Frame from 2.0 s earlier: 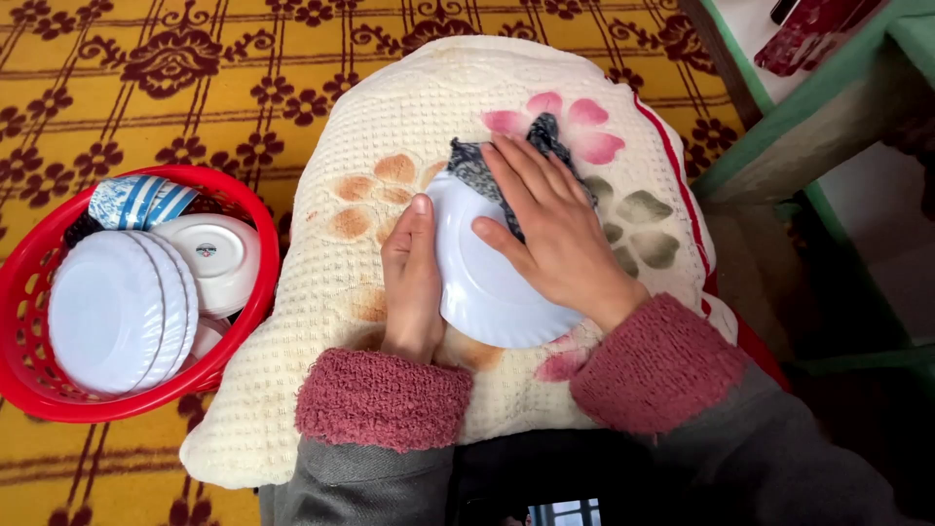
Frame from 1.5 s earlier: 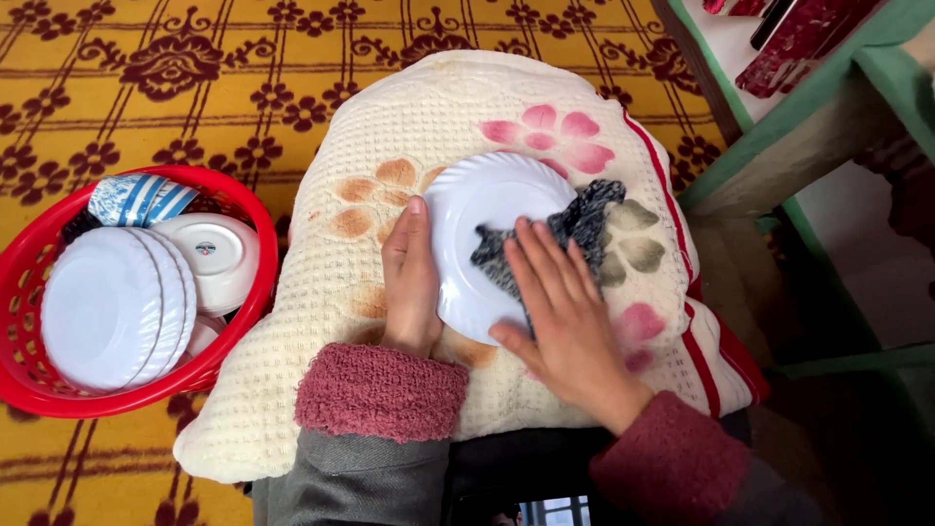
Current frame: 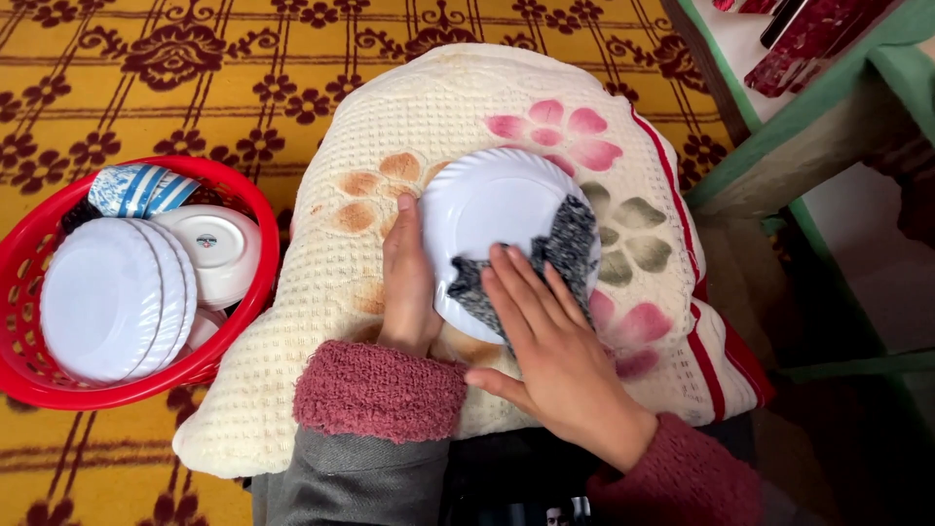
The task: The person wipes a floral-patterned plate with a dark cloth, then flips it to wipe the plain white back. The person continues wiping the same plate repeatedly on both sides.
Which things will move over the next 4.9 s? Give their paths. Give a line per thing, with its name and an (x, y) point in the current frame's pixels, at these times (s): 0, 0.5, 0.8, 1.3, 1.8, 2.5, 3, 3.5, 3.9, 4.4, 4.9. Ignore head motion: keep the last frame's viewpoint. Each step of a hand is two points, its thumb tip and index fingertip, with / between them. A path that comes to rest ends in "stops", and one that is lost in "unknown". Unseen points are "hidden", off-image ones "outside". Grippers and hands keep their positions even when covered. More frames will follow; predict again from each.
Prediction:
dark speckled knit cloth: (532, 273) (559, 198) (589, 243) (509, 270) (573, 222) (518, 273) (559, 210) (536, 289) (477, 204) (551, 214) (501, 249)
left hand: (402, 195)/(426, 195) (414, 194)/(451, 191) (409, 198)/(417, 196) (403, 196)/(441, 187) (414, 196)/(449, 187) (401, 196)/(423, 192) (410, 195)/(452, 192) (397, 199)/(440, 195) (394, 189)/(445, 180) (419, 201)/(453, 206) (400, 191)/(441, 185)
right hand: (461, 374)/(482, 272) (522, 256)/(535, 185) (539, 317)/(568, 235) (440, 355)/(458, 260) (533, 273)/(550, 201) (434, 358)/(463, 263) (514, 250)/(533, 179) (450, 391)/(490, 279) (406, 279)/(415, 191) (489, 280)/(513, 200) (435, 326)/(439, 246)

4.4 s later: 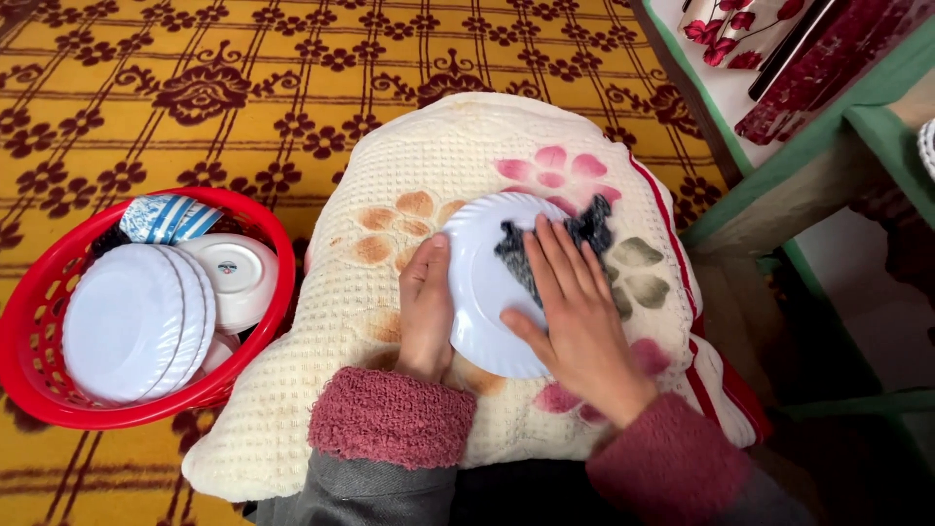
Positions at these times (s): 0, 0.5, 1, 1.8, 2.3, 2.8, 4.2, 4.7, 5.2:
white plate with red floral face: (523, 285) (517, 273) (519, 285) (513, 273) (514, 289) (516, 287) (500, 263) (497, 259) (498, 255)
dark speckled knit cloth: (557, 251) (511, 283) (540, 219) (503, 287) (507, 207) (588, 255) (515, 193) (570, 283) (489, 303)
left hand: (435, 236)/(466, 241) (419, 228)/(455, 222) (428, 231)/(465, 227) (389, 229)/(451, 224) (449, 234)/(469, 231) (451, 245)/(463, 233) (414, 236)/(428, 207) (413, 234)/(428, 204) (409, 234)/(463, 225)
right hand: (499, 311)/(522, 238) (448, 353)/(454, 278) (504, 268)/(515, 197) (452, 361)/(439, 298) (476, 235)/(467, 203) (553, 305)/(570, 237) (485, 223)/(485, 182) (516, 366)/(538, 279) (442, 361)/(424, 308)

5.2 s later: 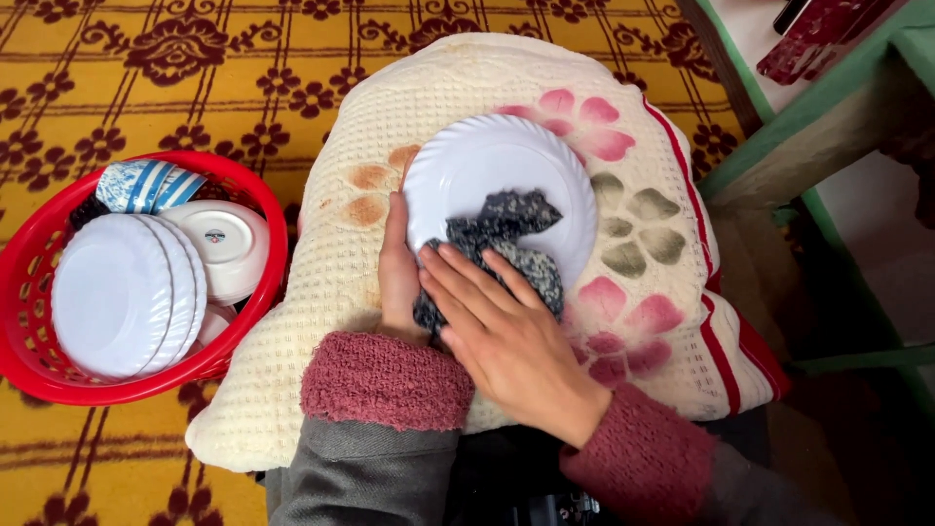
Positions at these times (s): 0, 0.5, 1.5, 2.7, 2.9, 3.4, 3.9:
dark speckled knit cloth: (491, 264) (482, 147) (603, 244) (521, 158) (557, 175) (594, 235) (487, 219)
left hand: (400, 191)/(459, 181) (406, 198)/(436, 173) (423, 198)/(422, 158) (441, 206)/(425, 161) (444, 210)/(425, 161) (442, 202)/(434, 170) (443, 200)/(438, 176)
right hand: (441, 329)/(419, 273) (419, 205)/(410, 174) (546, 328)/(567, 252) (459, 149)/(457, 112) (539, 180)/(533, 133) (508, 334)/(521, 253) (466, 249)/(457, 183)

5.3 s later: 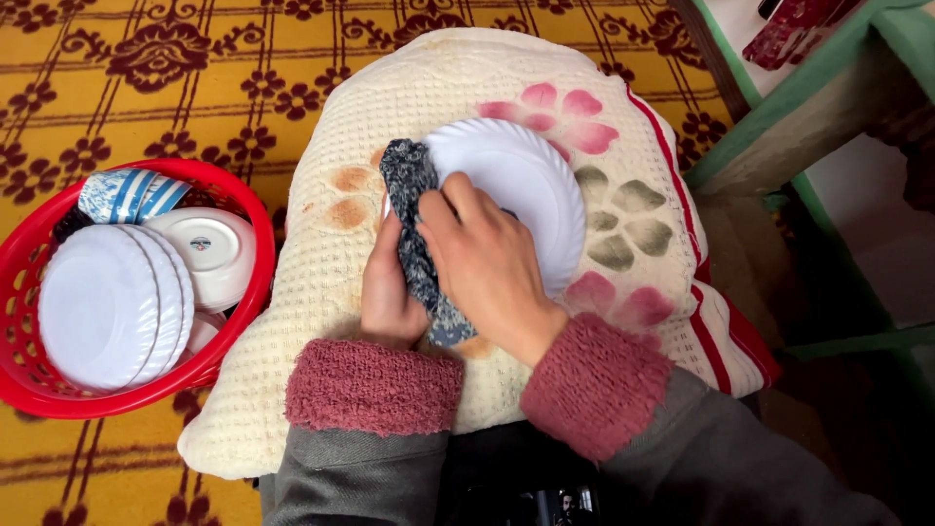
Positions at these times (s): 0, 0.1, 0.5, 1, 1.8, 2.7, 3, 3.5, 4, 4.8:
dark speckled knit cloth: (435, 241) (435, 227) (489, 192) (548, 255) (452, 218) (547, 239) (539, 275) (461, 286) (445, 226) (550, 259)
left hand: (398, 206)/(422, 189) (404, 206)/(412, 178) (404, 203)/(406, 166) (404, 204)/(406, 165) (421, 211)/(410, 173) (426, 211)/(406, 166) (422, 210)/(406, 167) (422, 207)/(422, 189) (386, 194)/(430, 175) (399, 208)/(402, 166)
right hand: (415, 221)/(436, 224) (415, 201)/(435, 202) (476, 142)/(494, 141) (545, 231)/(557, 230) (434, 190)/(454, 196) (556, 198)/(571, 204) (548, 253)/(561, 259) (454, 276)/(467, 291) (414, 174)/(429, 177) (563, 228)/(571, 232)

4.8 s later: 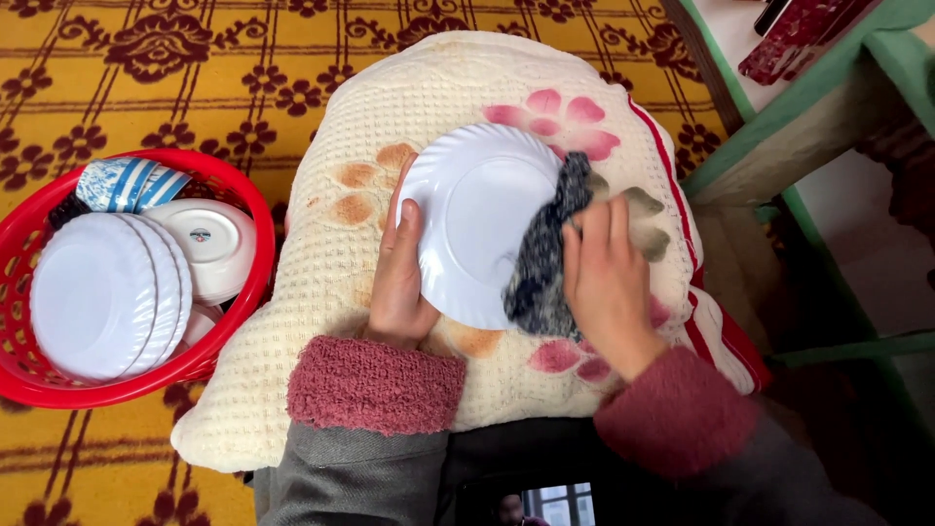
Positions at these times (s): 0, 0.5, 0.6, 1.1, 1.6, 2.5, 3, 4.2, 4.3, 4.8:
dark speckled knit cloth: (552, 259) (480, 278) (464, 253) (521, 204) (542, 275) (506, 207) (548, 253) (533, 209) (549, 221) (520, 282)
left hand: (407, 202)/(409, 161) (388, 188)/(436, 179) (393, 188)/(440, 183) (395, 201)/(413, 166) (397, 200)/(416, 164) (396, 199)/(420, 167) (392, 197)/(417, 161) (405, 200)/(435, 172) (407, 201)/(431, 170) (384, 194)/(437, 176)
right hand: (566, 228)/(574, 232) (455, 273)/(474, 283) (441, 239)/(463, 249) (520, 152)/(536, 155) (536, 270)/(546, 263) (492, 142)/(512, 140) (541, 210)/(560, 204) (522, 152)/(544, 159) (544, 169)/(565, 177) (496, 270)/(516, 268)

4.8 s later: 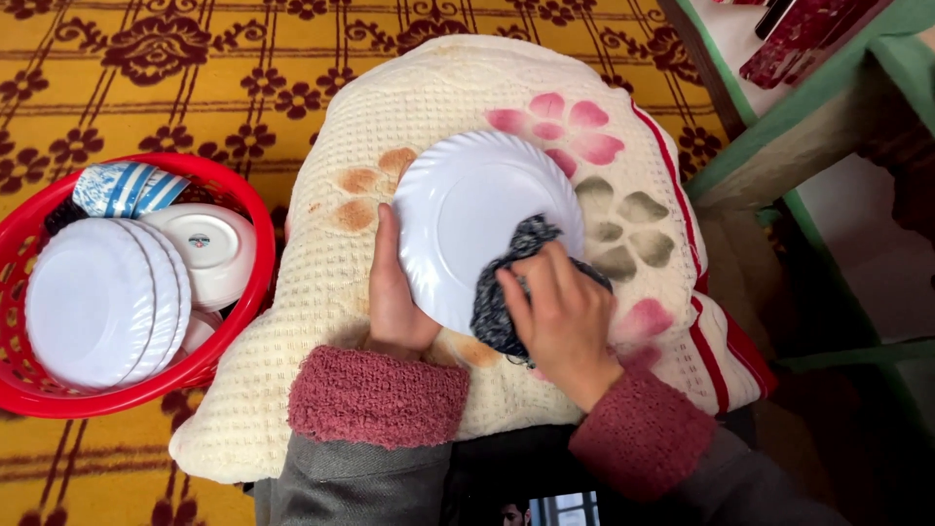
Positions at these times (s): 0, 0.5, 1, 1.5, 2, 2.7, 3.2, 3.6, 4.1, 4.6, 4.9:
white plate with red floral face: (488, 234) (488, 231) (493, 242) (492, 241) (489, 234) (493, 240) (488, 236) (489, 230) (501, 230) (560, 219) (548, 218)
dark speckled knit cloth: (523, 288) (445, 238) (524, 192) (582, 254) (485, 299) (520, 214) (527, 289) (506, 324) (579, 278) (545, 323) (565, 240)
left hand: (386, 199)/(439, 180) (367, 197)/(429, 181) (431, 221)/(428, 174) (426, 219)/(433, 183) (404, 210)/(430, 200) (407, 211)/(443, 186) (412, 204)/(441, 187) (400, 206)/(401, 171) (384, 207)/(413, 164) (389, 218)/(424, 173) (444, 227)/(430, 172)
right hand: (499, 276)/(519, 274) (384, 209)/(402, 213) (505, 121)/(517, 142) (587, 207)/(594, 218) (425, 293)/(451, 306) (503, 145)/(522, 152) (511, 251)/(529, 258) (462, 307)/(485, 308) (617, 190)/(599, 210) (492, 300)/(508, 306) (609, 162)/(602, 205)

